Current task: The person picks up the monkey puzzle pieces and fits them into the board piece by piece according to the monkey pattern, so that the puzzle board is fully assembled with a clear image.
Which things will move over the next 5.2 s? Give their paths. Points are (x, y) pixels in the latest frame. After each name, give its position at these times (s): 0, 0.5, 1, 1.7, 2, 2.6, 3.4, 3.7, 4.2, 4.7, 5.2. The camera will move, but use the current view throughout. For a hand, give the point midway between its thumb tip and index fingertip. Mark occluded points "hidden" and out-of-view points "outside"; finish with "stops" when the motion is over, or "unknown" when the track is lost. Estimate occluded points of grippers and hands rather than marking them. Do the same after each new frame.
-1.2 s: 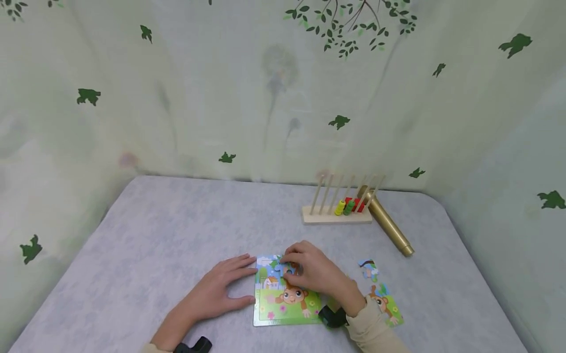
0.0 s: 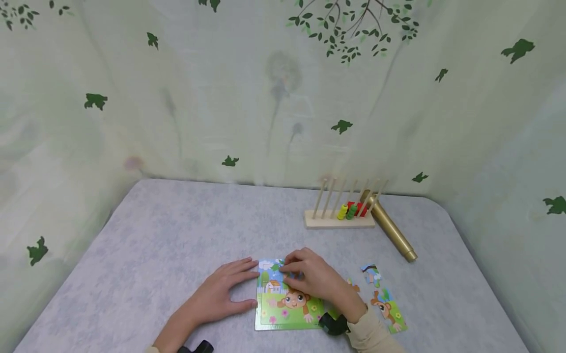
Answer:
right hand: (274, 276) (274, 274) (278, 273) (294, 269) (301, 268) (317, 266) (336, 264) (338, 264) (345, 263) (356, 265) (356, 270)

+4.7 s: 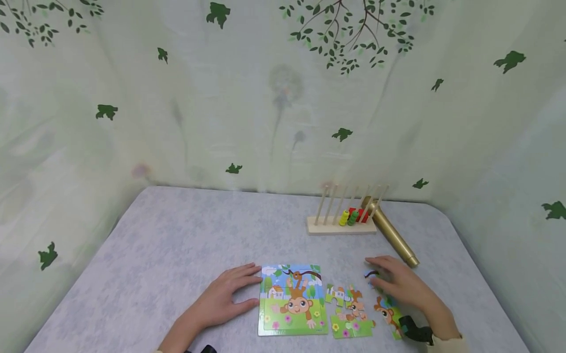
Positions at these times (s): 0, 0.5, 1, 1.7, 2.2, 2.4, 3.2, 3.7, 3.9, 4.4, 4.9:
puzzle piece with curved branch and sky: (373, 277) (373, 277) (373, 277) (376, 276) (377, 275) (377, 275) (375, 272) (367, 268) (365, 267) (359, 263) (349, 260)
right hand: (358, 270) (359, 275) (359, 276) (360, 276) (360, 276) (360, 275) (358, 271) (352, 268) (351, 267) (345, 263) (335, 261)

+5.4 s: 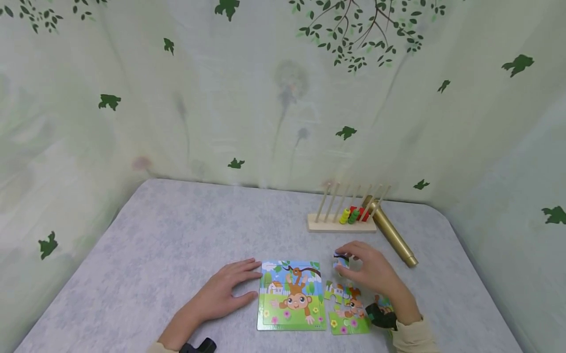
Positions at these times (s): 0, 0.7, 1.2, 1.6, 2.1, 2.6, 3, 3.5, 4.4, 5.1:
puzzle piece with curved branch and sky: (341, 261) (332, 264) (325, 266) (320, 269) (316, 272) (312, 274) stops
right hand: (327, 261) (318, 264) (311, 265) (305, 269) (301, 271) (296, 274) (296, 277) (296, 278) (293, 275) (298, 282)

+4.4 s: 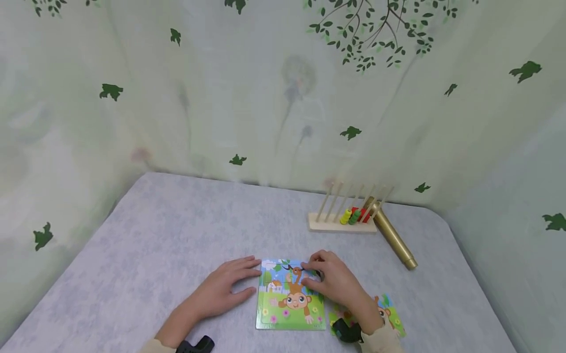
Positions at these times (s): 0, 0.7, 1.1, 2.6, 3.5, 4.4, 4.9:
right hand: (293, 274) (298, 281) (295, 277) (315, 284) (323, 288) stops

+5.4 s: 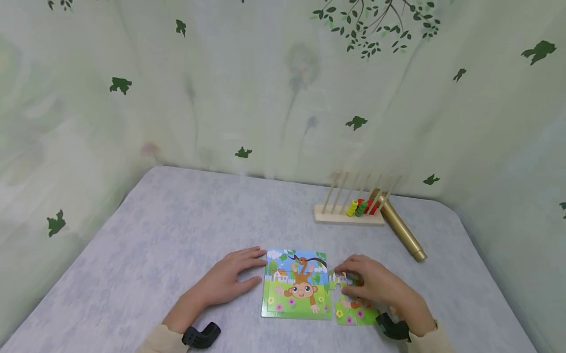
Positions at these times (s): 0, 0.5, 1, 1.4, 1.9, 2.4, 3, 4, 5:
puzzle piece with house and fence: (340, 279) (340, 279) (341, 275) (337, 270) (328, 262) (320, 256) (315, 260) (299, 263) (282, 279)
right hand: (329, 280) (329, 280) (331, 276) (329, 272) (320, 264) (313, 257) (309, 265) (292, 264) (276, 279)

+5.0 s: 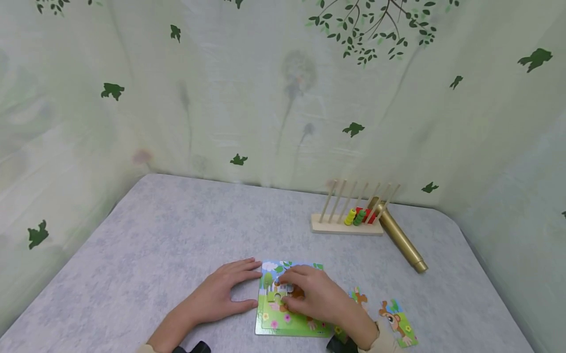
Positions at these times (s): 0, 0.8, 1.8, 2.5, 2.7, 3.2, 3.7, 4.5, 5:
right hand: (271, 291) (266, 293) (265, 294) (265, 295) (264, 294) (265, 294) (271, 282) (296, 269) (315, 264)

